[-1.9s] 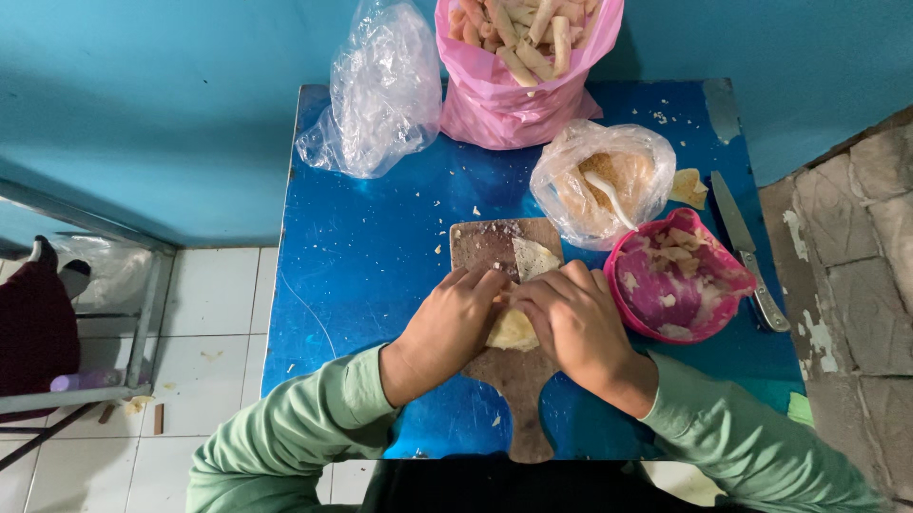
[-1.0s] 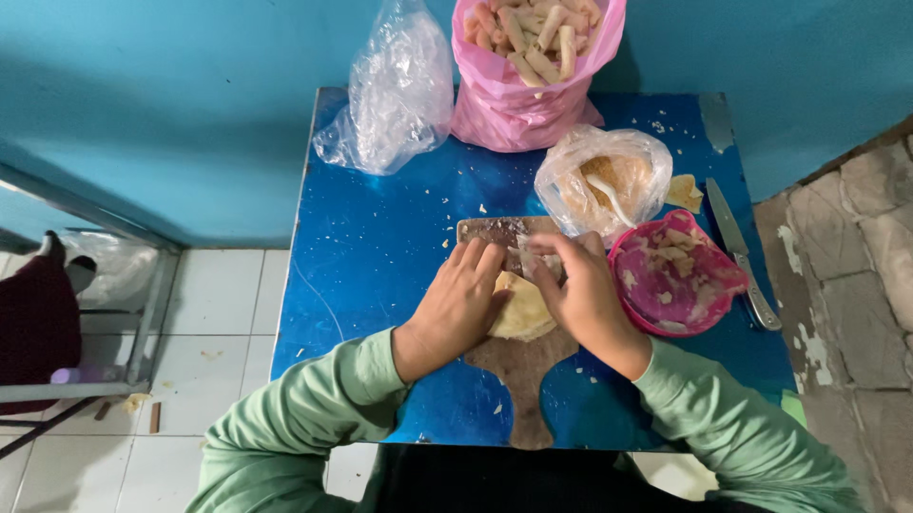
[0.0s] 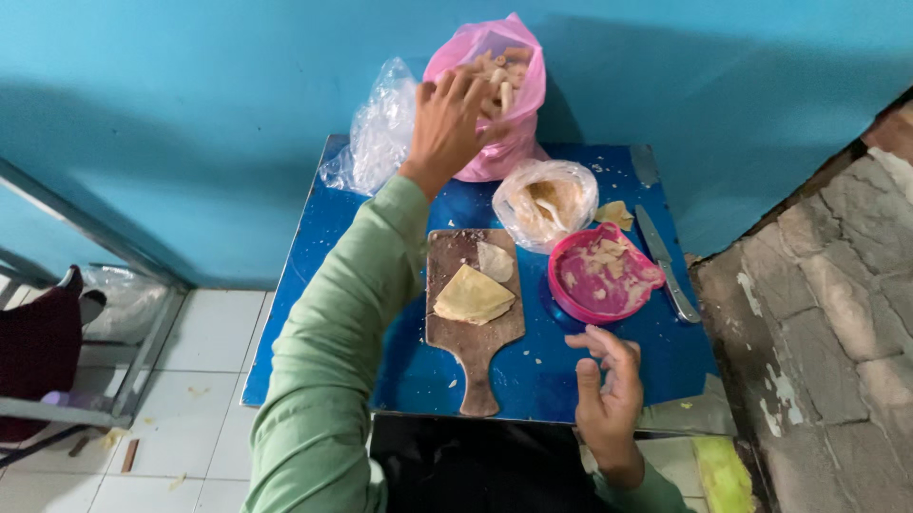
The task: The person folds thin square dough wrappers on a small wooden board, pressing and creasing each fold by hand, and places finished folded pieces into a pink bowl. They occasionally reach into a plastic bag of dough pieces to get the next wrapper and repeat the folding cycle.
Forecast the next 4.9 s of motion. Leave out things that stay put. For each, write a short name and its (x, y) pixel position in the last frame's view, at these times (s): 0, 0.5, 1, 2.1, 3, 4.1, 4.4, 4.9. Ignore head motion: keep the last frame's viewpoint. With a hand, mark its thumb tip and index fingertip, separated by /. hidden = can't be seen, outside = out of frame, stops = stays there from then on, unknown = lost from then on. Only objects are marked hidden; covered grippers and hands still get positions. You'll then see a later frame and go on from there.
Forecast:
pink plastic bag of dough rolls: (492, 100) (498, 104) (494, 92) (491, 100) (490, 119) stops
left hand: (516, 103)/(510, 52) (530, 97)/(519, 65) (520, 133)/(517, 121) (539, 71)/(535, 32) (473, 228)/(470, 190) (394, 222)/(391, 206) (401, 227)/(400, 214) (400, 236)/(403, 226)
right hand: (578, 357)/(589, 328) (598, 363)/(607, 341) (605, 368)/(608, 347) (607, 360)/(603, 348) (603, 339)/(606, 320) (591, 337)/(593, 288) (599, 333)/(609, 304) (591, 338)/(610, 303)

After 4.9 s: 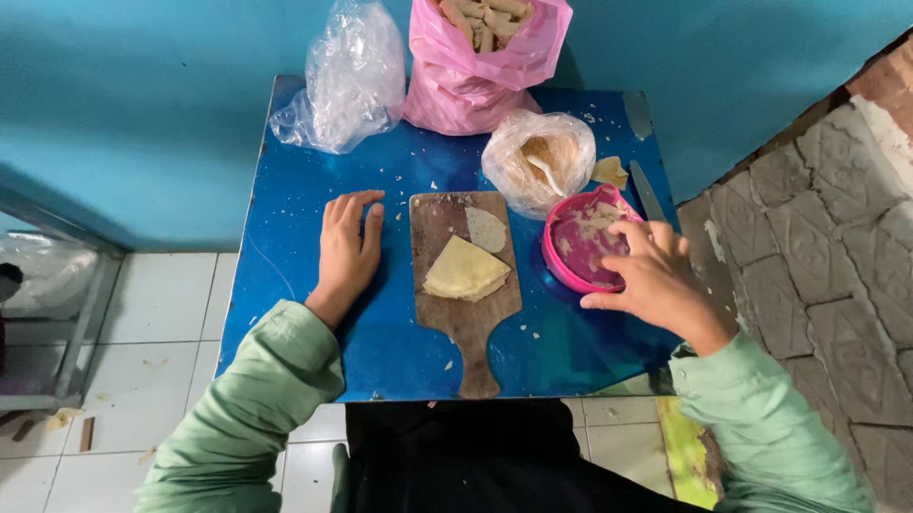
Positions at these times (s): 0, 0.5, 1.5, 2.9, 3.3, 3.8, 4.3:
left hand: (379, 205)/(381, 193) (535, 264)/(548, 242) (556, 299)/(561, 284) (566, 282)/(577, 264) (451, 245)/(446, 229) (465, 300)/(467, 281) (458, 300)/(462, 283)
right hand: (587, 308)/(605, 270) (590, 266)/(614, 214) (662, 258)/(635, 251) (650, 256)/(622, 256) (522, 278)/(502, 257) (510, 249)/(463, 229) (501, 263)/(459, 245)

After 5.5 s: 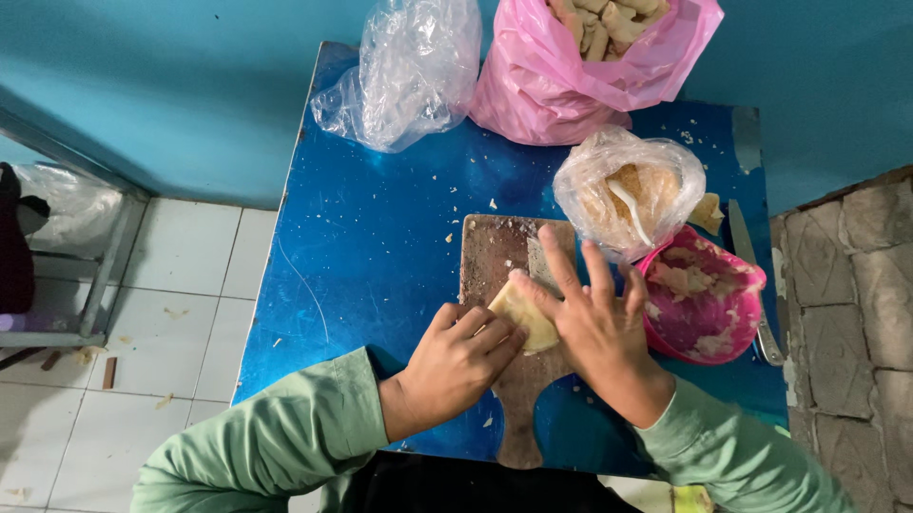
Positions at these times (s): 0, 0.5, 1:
right hand: (562, 289)/(518, 264) (600, 335)/(538, 317) (594, 332)/(554, 316)

